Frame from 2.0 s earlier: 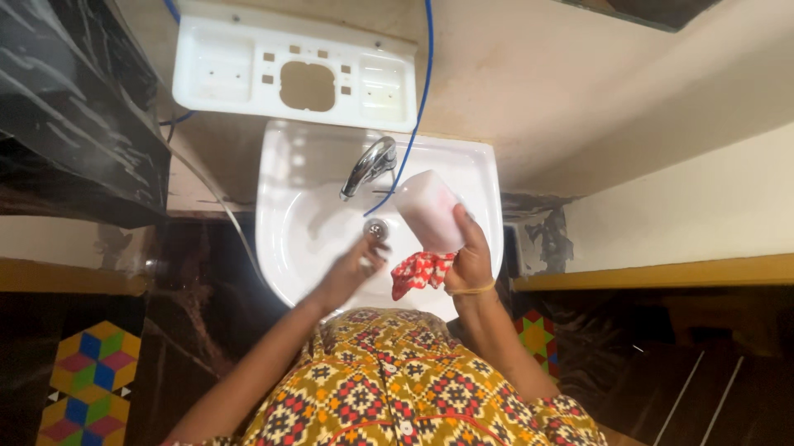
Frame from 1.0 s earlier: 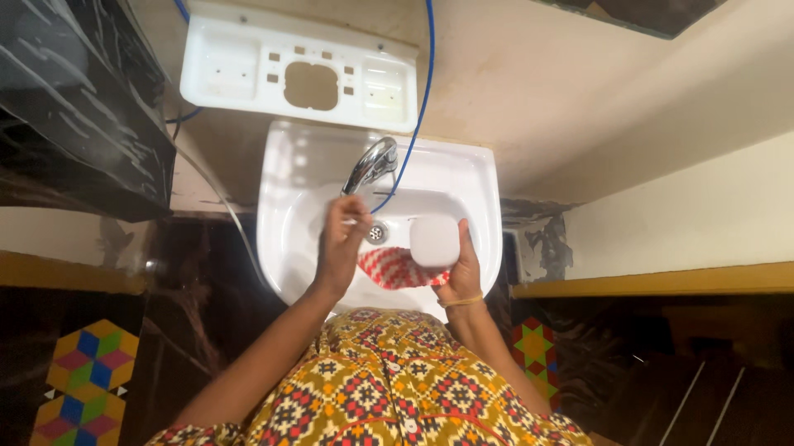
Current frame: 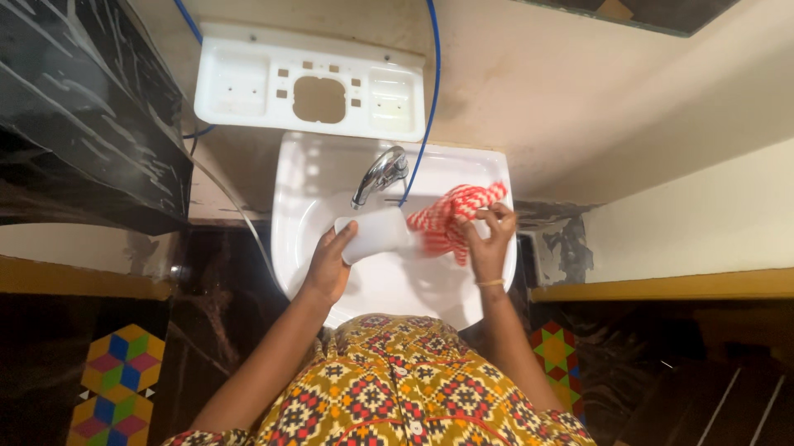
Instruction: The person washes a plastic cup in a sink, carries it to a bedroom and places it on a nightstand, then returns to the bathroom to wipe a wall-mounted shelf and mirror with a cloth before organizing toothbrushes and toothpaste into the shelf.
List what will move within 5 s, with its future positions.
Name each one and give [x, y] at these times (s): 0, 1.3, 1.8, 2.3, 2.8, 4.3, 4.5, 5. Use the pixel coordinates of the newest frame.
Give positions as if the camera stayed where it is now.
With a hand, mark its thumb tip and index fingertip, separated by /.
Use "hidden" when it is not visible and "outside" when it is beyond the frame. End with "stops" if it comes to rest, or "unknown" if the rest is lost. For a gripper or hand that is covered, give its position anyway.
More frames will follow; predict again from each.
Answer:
translucent white plastic cup: [373, 234] [396, 233] [397, 256] [402, 242] [425, 245] [426, 230] [418, 241] [416, 253]
red and white zigzag cloth: [453, 217] [422, 269] [401, 268] [426, 239] [422, 215] [461, 242] [439, 277] [476, 250]
left hand: [354, 225]/[365, 219] [398, 235]/[397, 256] [396, 236]/[401, 254] [397, 217]/[401, 234] [437, 278]/[426, 262] [417, 249]/[397, 199] [401, 228]/[403, 206] [405, 234]/[409, 217]
right hand: [463, 220]/[474, 218] [406, 281]/[392, 240] [408, 271]/[381, 236] [418, 247]/[412, 218] [451, 223]/[426, 214] [477, 225]/[461, 214] [463, 245]/[444, 229] [403, 267]/[394, 245]

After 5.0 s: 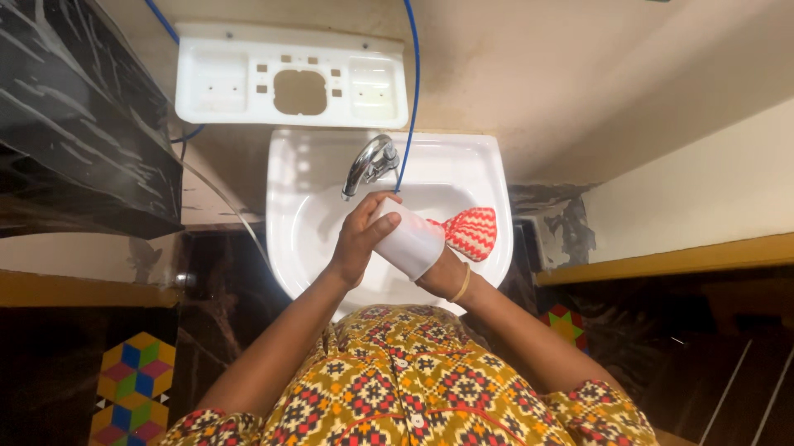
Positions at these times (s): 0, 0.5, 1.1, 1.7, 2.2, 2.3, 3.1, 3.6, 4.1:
translucent white plastic cup: [407, 238] [388, 229] [370, 228] [396, 239] [410, 262] [411, 254] [404, 248] [377, 218] [357, 217]
red and white zigzag cloth: [468, 232] [402, 291] [490, 240] [436, 229] [380, 307] [380, 314] [405, 307] [485, 246] [386, 256]
left hand: [394, 219]/[398, 203] [352, 203]/[379, 187] [328, 189]/[372, 194] [376, 215]/[385, 202] [399, 255]/[414, 224] [399, 249]/[420, 212] [387, 232]/[404, 200] [360, 203]/[369, 168] [373, 229]/[362, 183]
right hand: [396, 253]/[386, 232] [429, 250]/[407, 223] [520, 233]/[489, 224] [396, 271]/[373, 247] [398, 289]/[383, 258] [405, 278]/[391, 249] [398, 274]/[383, 240] [438, 262]/[426, 217] [393, 235]/[381, 192]

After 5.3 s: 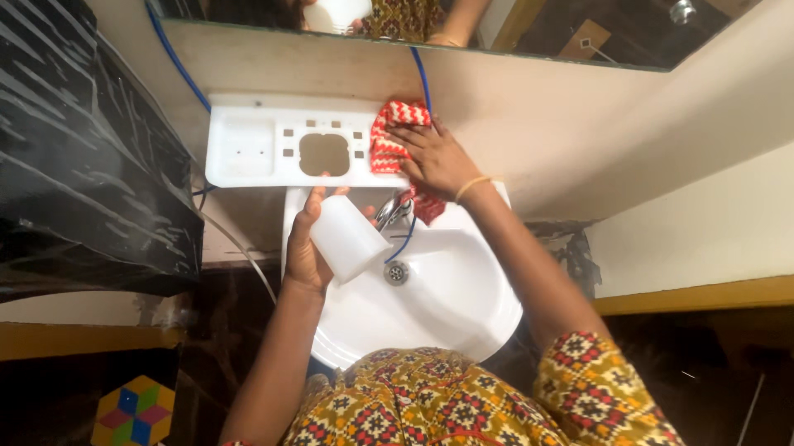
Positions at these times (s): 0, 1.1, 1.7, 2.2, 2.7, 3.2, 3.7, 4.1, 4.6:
translucent white plastic cup: [347, 238] [308, 247] [302, 245] [308, 255] [306, 256] [303, 261] [298, 255] [301, 251] [325, 259]
red and white zigzag cloth: [399, 142] [332, 129] [306, 149] [271, 176] [287, 172] [272, 155] [340, 147] [390, 190] [361, 159]
left hand: [311, 208]/[326, 172] [269, 217]/[289, 173] [264, 217]/[288, 170] [270, 227]/[311, 205] [271, 230]/[304, 215] [267, 231]/[282, 185] [258, 225]/[274, 182] [259, 224]/[273, 183] [294, 227]/[298, 186]
right hand: [402, 168]/[390, 143] [314, 167]/[294, 128] [261, 159]/[236, 154] [241, 163]/[231, 136] [275, 196]/[248, 170] [266, 164]/[242, 140] [353, 153]/[336, 124] [408, 187]/[409, 178] [396, 145]/[397, 119]

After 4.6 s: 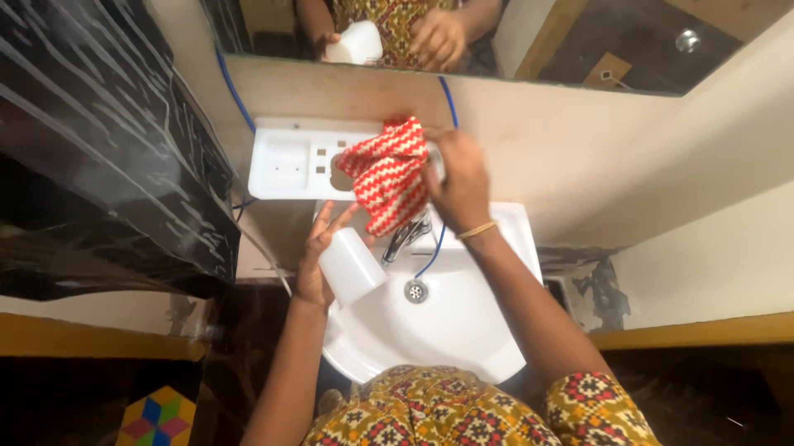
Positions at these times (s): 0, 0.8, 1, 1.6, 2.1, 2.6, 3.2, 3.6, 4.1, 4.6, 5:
translucent white plastic cup: [351, 266] [347, 265] [343, 261] [302, 259] [333, 257] [334, 263] [327, 260] [316, 260] [340, 283] [314, 290] [305, 281]
red and white zigzag cloth: [388, 173] [396, 190] [355, 180] [275, 165] [423, 165] [405, 151] [385, 148] [277, 148] [356, 186] [390, 183] [292, 166]
left hand: [325, 233]/[329, 198] [321, 230]/[327, 197] [317, 230]/[327, 196] [272, 231]/[247, 192] [303, 227]/[279, 198] [306, 230]/[290, 201] [293, 232]/[281, 197] [283, 235]/[272, 193] [325, 257]/[304, 207] [292, 262]/[272, 210] [279, 255]/[257, 206]
right hand: [421, 161]/[422, 137] [411, 208]/[403, 190] [368, 223]/[354, 196] [293, 166]/[266, 144] [441, 173]/[434, 160] [450, 147]/[447, 133] [376, 174]/[371, 161] [273, 169]/[252, 143] [377, 225]/[361, 221] [344, 208]/[323, 190] [268, 210]/[239, 187]

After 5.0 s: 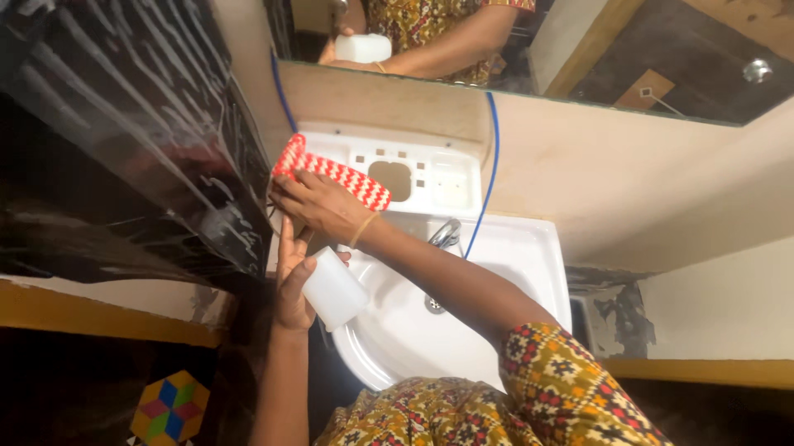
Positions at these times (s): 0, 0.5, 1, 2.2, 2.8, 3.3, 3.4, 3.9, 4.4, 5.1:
translucent white plastic cup: [334, 289] [368, 281] [361, 281] [356, 274] [344, 277] [330, 273] [331, 271] [328, 263] [322, 255] [314, 265]
red and white zigzag cloth: [329, 173] [413, 198] [364, 181] [441, 205] [397, 191] [341, 184] [297, 155] [335, 165] [408, 258] [399, 183]
left hand: [312, 262]/[292, 211] [352, 250]/[338, 200] [343, 250]/[331, 198] [331, 243]/[321, 206] [314, 249]/[311, 205] [301, 246]/[304, 203] [299, 244]/[307, 202] [298, 234]/[281, 193] [286, 222]/[283, 187] [278, 232]/[278, 195]
right hand: [302, 215]/[277, 191] [427, 228]/[411, 218] [397, 162]/[397, 108] [453, 223]/[457, 185] [380, 217]/[365, 187] [351, 152]/[345, 134] [315, 170]/[307, 138] [369, 183]/[363, 167] [429, 269]/[410, 252] [459, 183]/[436, 163]

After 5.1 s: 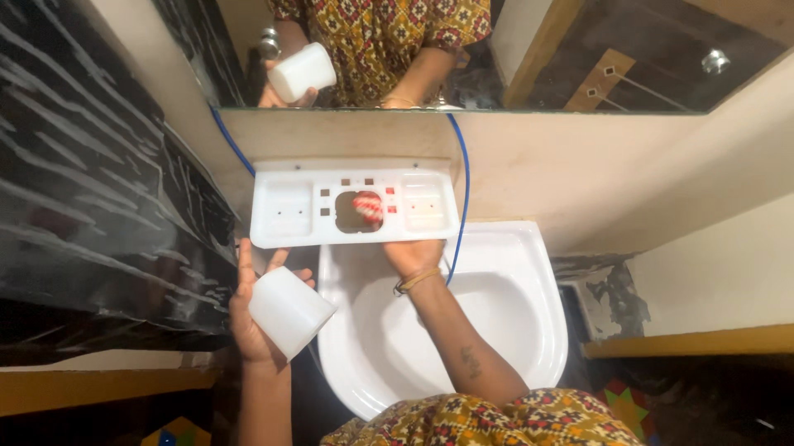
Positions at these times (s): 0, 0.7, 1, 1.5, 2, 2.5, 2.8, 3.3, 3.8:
translucent white plastic cup: [289, 312] [296, 311] [303, 312] [367, 368] [363, 362] [355, 363] [364, 347] [360, 317] [343, 312]
red and white zigzag cloth: [370, 207] [350, 202] [264, 252] [417, 303] [392, 269] [400, 268] [424, 260] [494, 243] [363, 201]
left hand: [243, 287]/[242, 240] [255, 285]/[251, 240] [268, 288]/[252, 245] [345, 327]/[372, 307] [336, 326]/[357, 304] [327, 327]/[344, 304] [339, 313]/[342, 276] [331, 285]/[330, 247] [306, 282]/[305, 241]
right hand: [431, 200]/[405, 182] [359, 199]/[336, 188] [301, 225]/[277, 230] [423, 307]/[425, 299] [390, 287]/[391, 257] [410, 258]/[407, 247] [433, 239]/[427, 232] [525, 219]/[494, 209] [351, 230]/[369, 213]

